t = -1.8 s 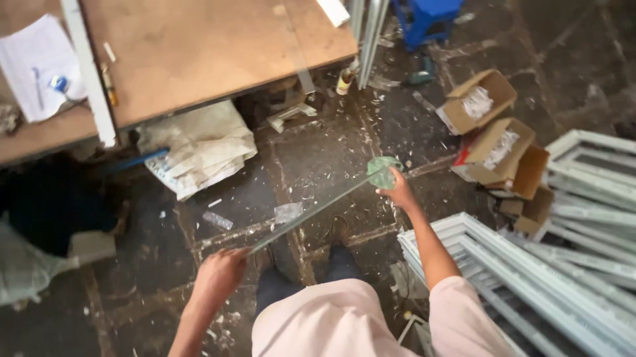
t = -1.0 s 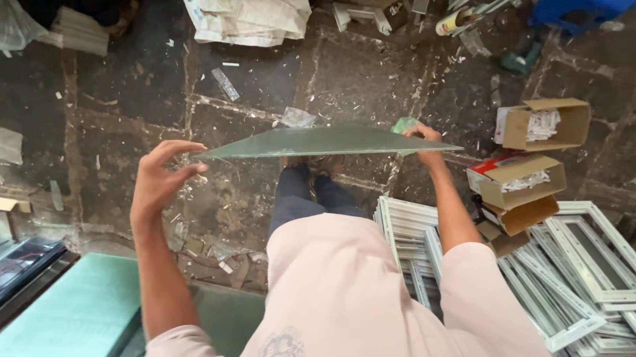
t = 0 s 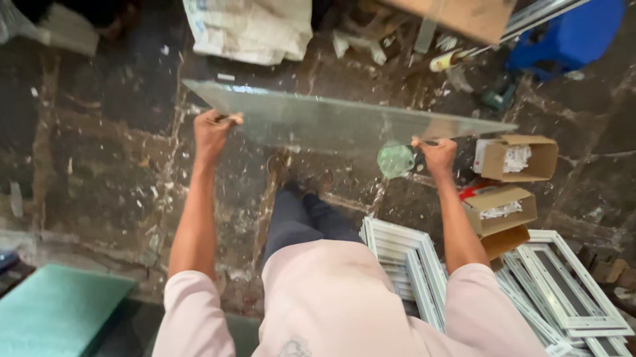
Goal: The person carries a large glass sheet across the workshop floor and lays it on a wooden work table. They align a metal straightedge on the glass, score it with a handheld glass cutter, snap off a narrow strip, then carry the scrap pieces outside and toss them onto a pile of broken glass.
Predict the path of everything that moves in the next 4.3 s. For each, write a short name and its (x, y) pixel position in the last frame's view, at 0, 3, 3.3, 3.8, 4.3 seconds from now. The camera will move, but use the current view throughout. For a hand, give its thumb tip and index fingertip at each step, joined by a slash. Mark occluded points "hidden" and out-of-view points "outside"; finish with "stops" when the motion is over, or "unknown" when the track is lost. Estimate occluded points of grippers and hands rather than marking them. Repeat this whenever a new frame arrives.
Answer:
large glass sheet: (333, 121) outside outside outside (395, 18)
right hand: (411, 136)/(419, 138) (423, 109)/(425, 112) (391, 95)/(389, 95) (367, 93)/(363, 92) (353, 110)/(365, 98)

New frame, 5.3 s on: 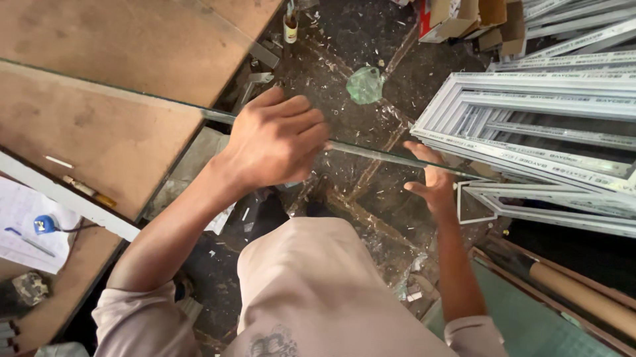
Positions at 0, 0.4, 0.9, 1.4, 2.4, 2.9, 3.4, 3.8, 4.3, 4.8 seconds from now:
large glass sheet: (229, 117) (156, 120) (23, 101) outside outside outside outside outside outside outside
left hand: (319, 149)/(313, 140) (308, 162)/(301, 145) (150, 110)/(127, 88) outside outside outside (166, 18)/(171, 4) (145, 12)/outside outside (161, 132)/(169, 134)
right hand: (406, 188)/(420, 150) (410, 164)/(415, 154) (311, 145)/(317, 136) (144, 131)/(141, 120) (106, 80)/(108, 64) (179, 54)/(174, 61) (179, 54)/(172, 70) (156, 46)/(150, 67) (129, 27)/(123, 49) (172, 67)/(168, 74)

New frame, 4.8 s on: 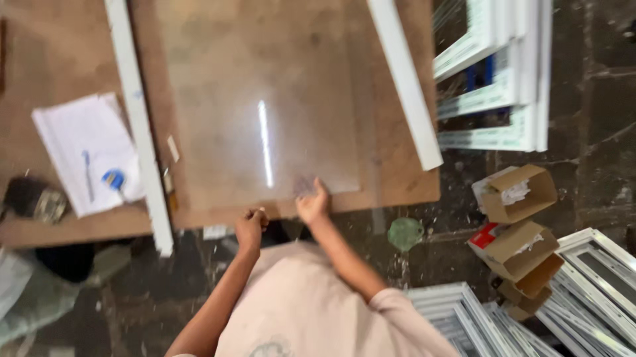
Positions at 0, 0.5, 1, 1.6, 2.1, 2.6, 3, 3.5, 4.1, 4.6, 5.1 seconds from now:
large glass sheet: (260, 84) (263, 100) (240, 59) stops
long narrow glass strip: (368, 109) (368, 109) (371, 104) (334, 87) (291, 115) (276, 138) (184, 96) (149, 115) (160, 116) (115, 130) (112, 137)
wide clear glass offcut: (34, 89) (34, 89) (34, 89) (34, 89) (34, 89) (34, 89) (34, 89) (34, 89) (34, 102) (39, 128) (39, 130)
left hand: (263, 205)/(267, 209) (230, 234)/(233, 240) (254, 223)/(251, 222) (299, 227)/(303, 234) (266, 244)/(270, 244) (227, 273)/(230, 275) (186, 287)/(192, 284) (40, 179)/(7, 172) (24, 151)/(19, 148) (4, 186)/outside (77, 230)/(94, 228)
right hand: (315, 170)/(307, 168) (322, 187)/(313, 189) (372, 200)/(377, 210) (326, 210)/(320, 214) (273, 196)/(270, 199) (255, 169)/(257, 172) (180, 178)/(183, 177) (119, 185)/(125, 185) (121, 192)/(127, 193) (80, 185)/(88, 188) (102, 178)/(104, 180)

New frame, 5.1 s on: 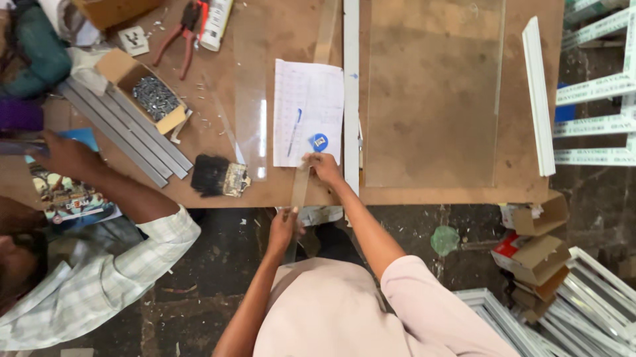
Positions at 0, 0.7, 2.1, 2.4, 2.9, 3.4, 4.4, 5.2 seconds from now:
long narrow glass strip: (313, 114) (307, 128) (433, 131) (435, 132) (433, 132) (426, 136) (430, 120) (435, 117)
yellow-handled glass cutter: (361, 149) (358, 157) (448, 194) (431, 200) (433, 205) (456, 191) (460, 176) (444, 180)
left hand: (303, 196)/(304, 197) (292, 221)/(293, 232) (381, 230)/(382, 232) (397, 236)/(400, 232) (399, 235)/(400, 232) (401, 247)/(405, 246) (407, 244)/(410, 240) (413, 204)/(408, 203)
right hand: (302, 150)/(298, 153) (350, 163)/(359, 147) (442, 188)/(425, 188) (420, 198)/(409, 196) (421, 204)/(412, 199) (451, 188)/(440, 186) (454, 173)/(442, 167) (429, 186)/(422, 166)

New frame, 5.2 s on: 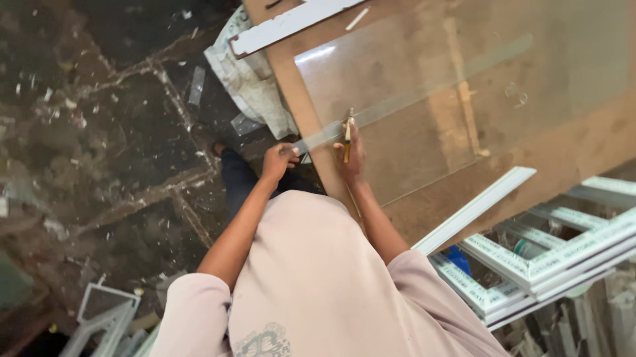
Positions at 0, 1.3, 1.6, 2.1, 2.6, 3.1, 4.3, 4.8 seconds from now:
long narrow glass strip: (412, 94) outside outside outside outside outside outside outside
yellow-handled glass cutter: (348, 136) (427, 255) (441, 252) (384, 260) (378, 250) (366, 253) (386, 265) (363, 253)
white mitred PVC profile: (472, 212) (485, 229) (483, 230) stops
left hand: (303, 140)/(302, 138) (297, 253)/(301, 247) (299, 268)/(304, 264) (321, 255)/(323, 252) (326, 252)/(327, 252) (324, 250)/(326, 248) (309, 256)/(311, 254) (316, 251)/(317, 249)
right hand: (333, 136)/(351, 111) (420, 249)/(435, 243) (436, 241)/(449, 239) (385, 258)/(378, 248) (374, 245)/(373, 235) (363, 251)/(362, 239) (385, 262)/(377, 253) (359, 249)/(358, 240)

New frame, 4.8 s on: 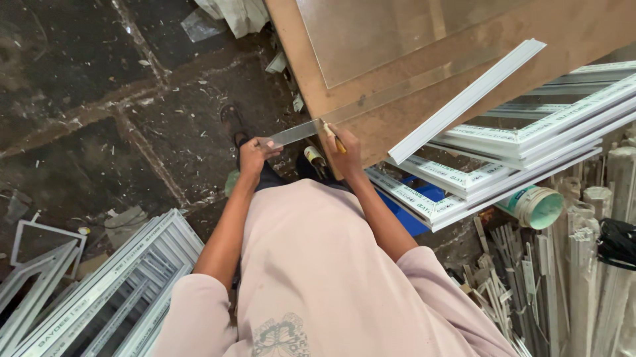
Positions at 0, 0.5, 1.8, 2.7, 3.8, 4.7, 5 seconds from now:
long narrow glass strip: (383, 97) (392, 99) (440, 89) (414, 86) stops
yellow-handled glass cutter: (333, 137) (339, 148) (383, 140) (363, 129) (373, 148) (379, 118) (373, 114)
short glass strip pieces: hidden hidden hidden (305, 123) (273, 140) (331, 118) (330, 117)
left hand: (277, 132)/(279, 133) (277, 133)/(279, 132) (313, 118)/(312, 119) (291, 122)/(286, 126) (259, 144)/(257, 146) (318, 118)/(314, 121) (318, 117)/(313, 120)
right hand: (328, 132)/(327, 122) (333, 144)/(333, 136) (386, 136)/(378, 128) (359, 125)/(358, 116) (374, 145)/(370, 137) (377, 112)/(375, 105) (368, 106)/(369, 99)

